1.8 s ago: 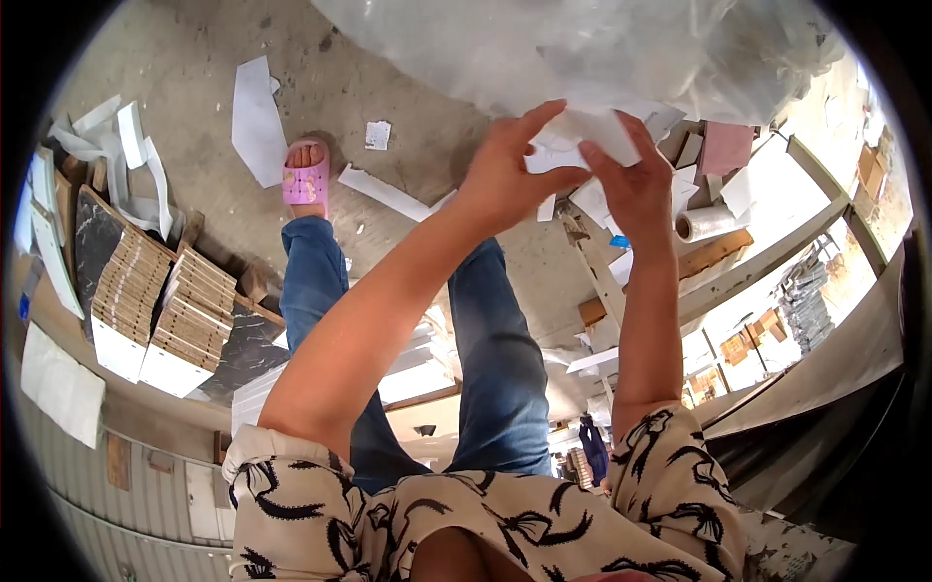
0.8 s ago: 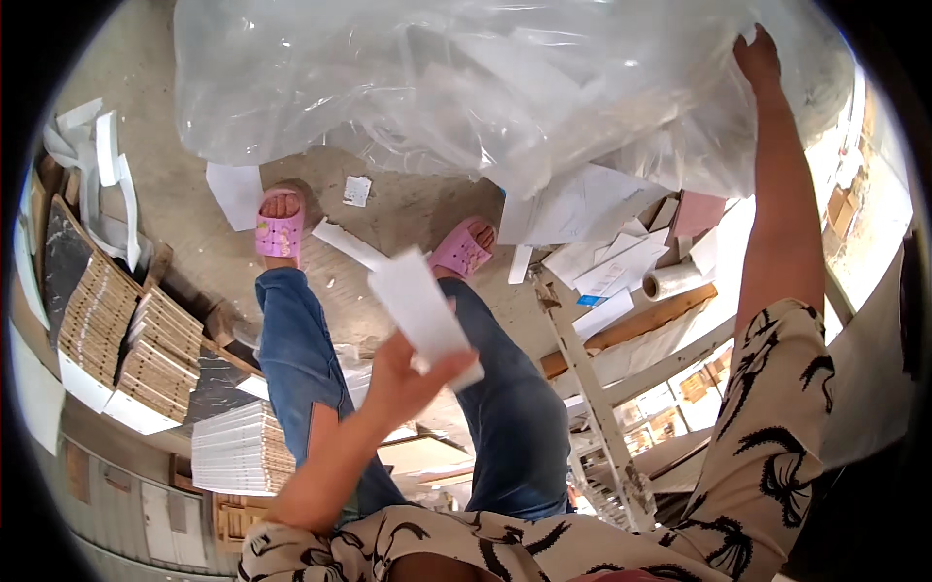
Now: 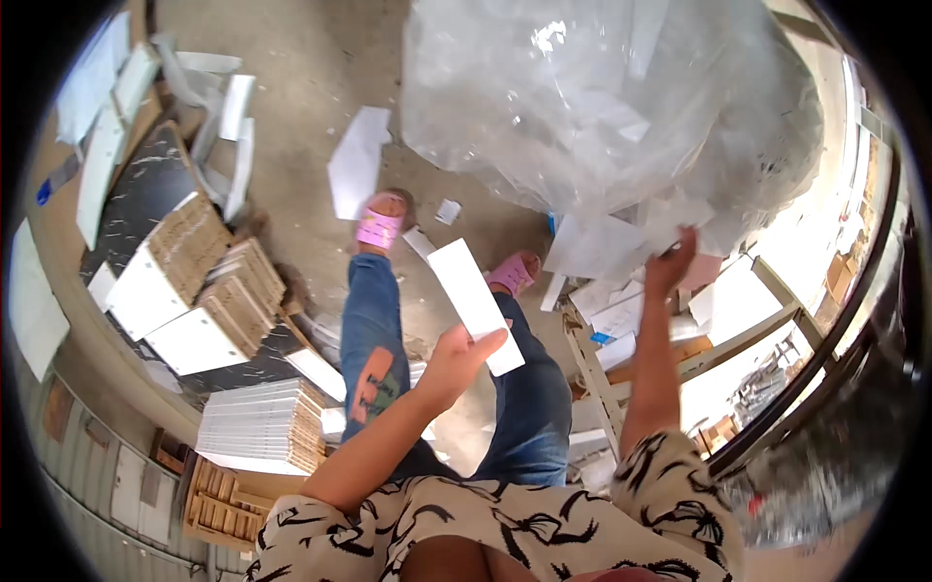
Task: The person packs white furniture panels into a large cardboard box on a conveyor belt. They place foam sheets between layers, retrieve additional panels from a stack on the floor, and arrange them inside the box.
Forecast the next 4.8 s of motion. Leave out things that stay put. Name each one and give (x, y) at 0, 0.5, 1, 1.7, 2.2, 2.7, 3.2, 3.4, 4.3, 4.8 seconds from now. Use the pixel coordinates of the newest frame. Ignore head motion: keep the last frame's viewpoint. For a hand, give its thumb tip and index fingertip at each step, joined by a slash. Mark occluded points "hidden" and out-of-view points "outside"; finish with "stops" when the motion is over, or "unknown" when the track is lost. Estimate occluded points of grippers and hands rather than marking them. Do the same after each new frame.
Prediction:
short white foam block: (475, 306) (242, 563) hidden hidden hidden hidden hidden hidden hidden hidden
long white foam strip: hidden outside hidden (862, 423) (881, 390) (892, 395) (886, 383) (889, 380) hidden hidden
left hand: (493, 335)/(499, 322) outside/(378, 571) unknown
right hand: (664, 241)/(675, 224) outside unknown

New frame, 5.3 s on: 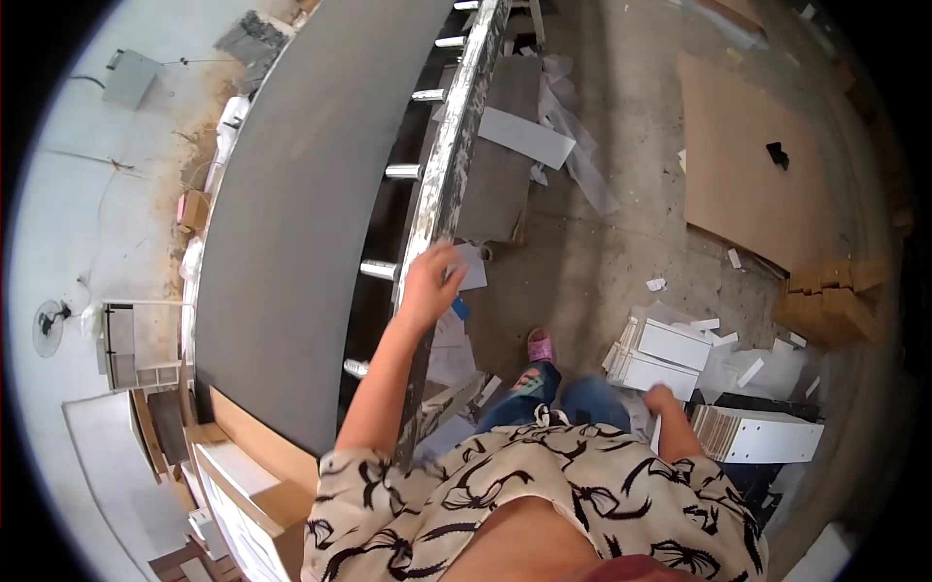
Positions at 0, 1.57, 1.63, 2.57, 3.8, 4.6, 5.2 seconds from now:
thin white foam sheet: (524, 137) (550, 147) (583, 143) (211, 113) (277, 581) outside outside
left hand: (448, 276)/(444, 264) (483, 143)/(477, 125) (487, 139)/(481, 123) (369, 480)/(354, 477) outside outside outside
right hand: (633, 393)/(638, 397) (629, 196)/(627, 196) (656, 207)/(651, 206) (324, 139)/(319, 117) (257, 558)/(255, 548) (283, 562)/(277, 557) (403, 459)/(394, 448)

